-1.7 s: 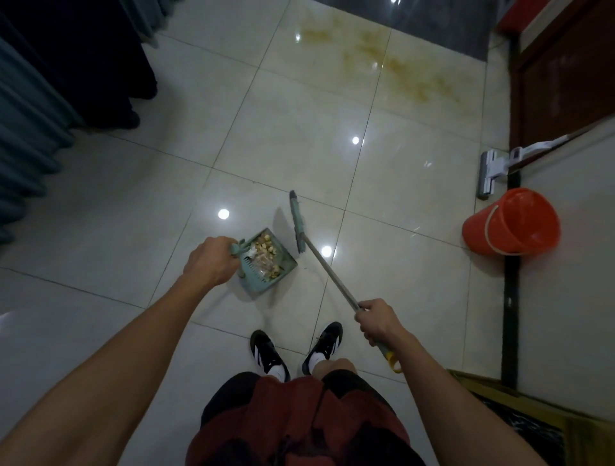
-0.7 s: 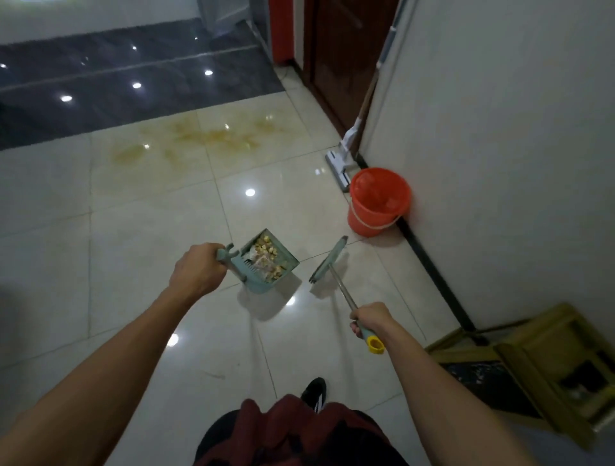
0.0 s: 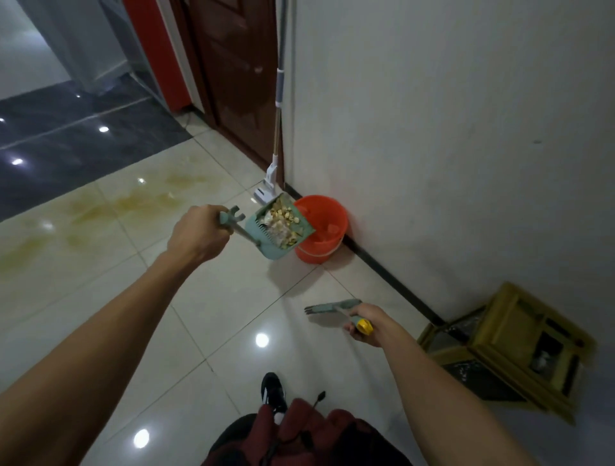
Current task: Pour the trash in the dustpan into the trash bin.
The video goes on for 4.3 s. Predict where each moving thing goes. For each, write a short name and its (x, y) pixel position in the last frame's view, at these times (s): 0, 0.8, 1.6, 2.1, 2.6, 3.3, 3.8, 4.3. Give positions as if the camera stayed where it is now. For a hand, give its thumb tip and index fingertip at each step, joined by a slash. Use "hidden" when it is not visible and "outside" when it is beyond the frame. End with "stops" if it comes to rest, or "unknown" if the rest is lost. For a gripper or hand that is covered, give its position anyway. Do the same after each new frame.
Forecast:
green long-handled dustpan: (275, 229) (298, 179) (298, 171) (306, 172) (318, 184) (308, 173) (306, 194) (283, 195)
green broom with yellow handle tip: (346, 313) (344, 278) (338, 267) (336, 270) (340, 274) (339, 275) (329, 280) (319, 286)
left hand: (230, 225)/(236, 223) (277, 193)/(287, 192) (291, 206)/(297, 204) (304, 220)/(304, 215) (313, 223)/(317, 219) (312, 225)/(316, 216) (298, 234)/(301, 231) (260, 222)/(271, 218)
right hand: (351, 316)/(348, 316) (351, 281)/(346, 282) (346, 268)/(336, 271) (347, 271)/(337, 275) (352, 278)/(340, 280) (350, 279)/(339, 281) (338, 283)/(330, 287) (327, 287)/(322, 289)

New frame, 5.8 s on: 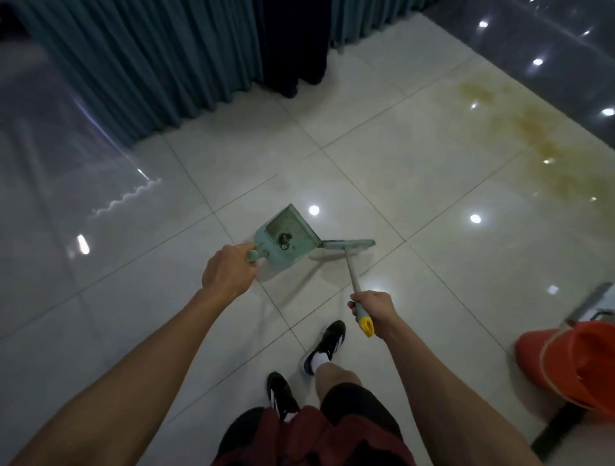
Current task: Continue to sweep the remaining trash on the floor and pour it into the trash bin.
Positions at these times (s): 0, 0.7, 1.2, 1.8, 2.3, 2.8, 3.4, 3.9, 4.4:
green long-handled dustpan: (283, 239) (294, 233) (292, 240) (276, 238) (287, 224) (281, 220) (256, 225) (250, 231) (287, 227)
green broom with yellow handle tip: (354, 279) (348, 234) (348, 279) (353, 259) (349, 263) (322, 257) (329, 263) (294, 258) (355, 271)
left hand: (256, 259)/(257, 256) (261, 247)/(263, 249) (260, 246)/(264, 249) (248, 237)/(250, 240) (257, 225)/(263, 227) (253, 218)/(258, 219) (229, 224)/(232, 225) (224, 229)/(228, 231) (266, 220)/(268, 222)
right hand: (353, 299)/(352, 303) (350, 257)/(350, 261) (349, 314)/(351, 313) (357, 309)/(358, 302) (356, 302)/(358, 299) (333, 289)/(331, 290) (331, 300)/(338, 298) (305, 295)/(303, 290) (352, 309)/(350, 305)

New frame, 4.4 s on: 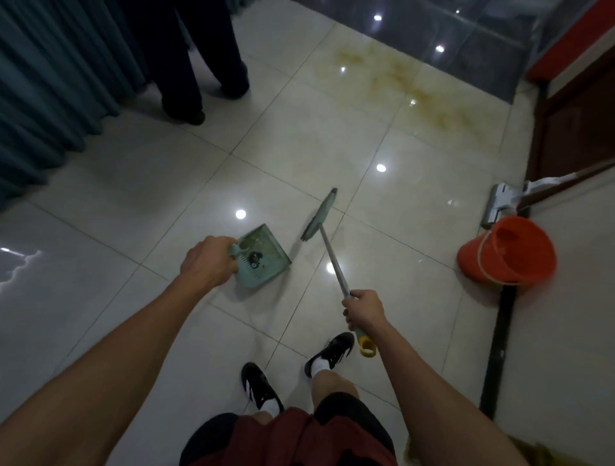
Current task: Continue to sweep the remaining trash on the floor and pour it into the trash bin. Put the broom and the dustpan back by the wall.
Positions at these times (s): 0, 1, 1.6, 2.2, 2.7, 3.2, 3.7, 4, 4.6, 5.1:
green long-handled dustpan: (258, 258) (572, 199) outside outside outside outside (590, 193) (518, 196) (478, 221) (474, 223)
green broom with yellow handle tip: (337, 269) (555, 309) (590, 312) (598, 293) (589, 316) (595, 327) (569, 296) (532, 279) (510, 259) (496, 242)
left hand: (232, 259)/(236, 260) (543, 173)/(547, 176) outside outside (610, 255)/(609, 253) outside (550, 184)/(554, 182) (485, 192)/(490, 191) (448, 232)/(453, 235) (442, 254)/(460, 248)
right hand: (351, 305)/(346, 302) (552, 320)/(551, 318) (598, 323)/(591, 319) (600, 304)/(597, 300) (595, 324)/(581, 321) (597, 333)/(583, 332) (563, 305)/(562, 303) (534, 300)/(529, 301) (513, 274)/(498, 283) (492, 258)/(484, 264)

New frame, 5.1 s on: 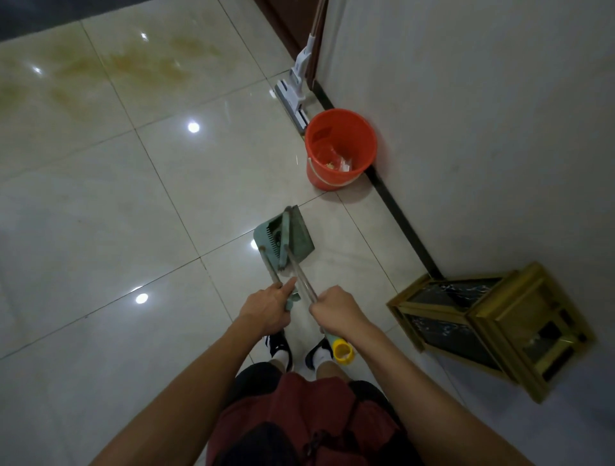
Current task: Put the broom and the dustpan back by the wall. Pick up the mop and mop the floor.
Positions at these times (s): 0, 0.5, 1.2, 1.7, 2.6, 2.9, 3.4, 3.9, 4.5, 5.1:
green long-handled dustpan: (279, 241) (279, 242) (280, 240) (277, 236) (354, 240) (372, 217) (371, 216) (372, 214) (362, 215) (362, 215)
green broom with yellow handle tip: (305, 282) (298, 280) (299, 282) (288, 266) (375, 214) (401, 187) (401, 181) (407, 172) (412, 171) (412, 171)
left hand: (285, 310)/(293, 276) (295, 316)/(305, 277) (294, 299)/(309, 280) (295, 284)/(302, 270) (404, 207)/(419, 202) (436, 178)/(441, 176) (437, 158)/(432, 158) (445, 145)/(440, 144) (344, 176)/(337, 168) (200, 164)/(194, 155)
right hand: (316, 311)/(317, 317) (304, 318)/(309, 315) (353, 305)/(349, 308) (370, 307)/(370, 300) (456, 254)/(459, 248) (476, 228)/(483, 220) (475, 194)/(478, 193) (464, 188)/(468, 181) (380, 198)/(375, 184) (252, 153)/(247, 138)

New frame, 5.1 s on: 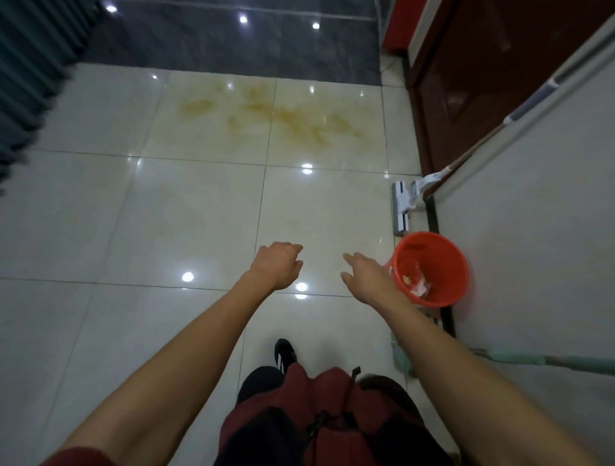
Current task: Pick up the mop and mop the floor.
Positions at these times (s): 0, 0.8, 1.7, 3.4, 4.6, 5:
white sponge mop with metal handle: (504, 123) (504, 123) (504, 123) (398, 154) (340, 194) (333, 182)
left hand: (298, 259)/(297, 245) (359, 147)/(358, 141) (489, 91)/(490, 96) (396, 140)/(404, 146) (356, 188)/(354, 188) (345, 174)/(345, 172)
right hand: (344, 272)/(347, 253) (403, 179)/(406, 175) (520, 104)/(527, 114) (401, 114)/(399, 118) (332, 171)/(337, 176) (326, 164)/(330, 162)

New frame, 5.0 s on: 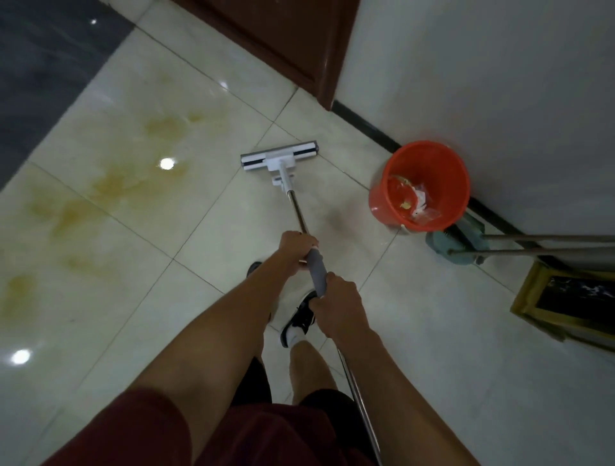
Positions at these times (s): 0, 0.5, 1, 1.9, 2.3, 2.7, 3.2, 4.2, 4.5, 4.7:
white sponge mop with metal handle: (316, 269) (209, 295) (67, 376) (28, 392) (46, 378) (28, 375) outside outside outside outside
left hand: (316, 248)/(314, 246) (210, 267)/(210, 270) (82, 340)/(87, 344) (38, 363)/(48, 363) (63, 353)/(61, 351) (50, 353)/(48, 348) outside outside outside outside
right hand: (318, 299)/(324, 296) (221, 323)/(223, 320) (75, 398)/(83, 387) (25, 415)/(25, 404) (53, 402)/(51, 382) (36, 397)/(33, 383) outside outside outside outside

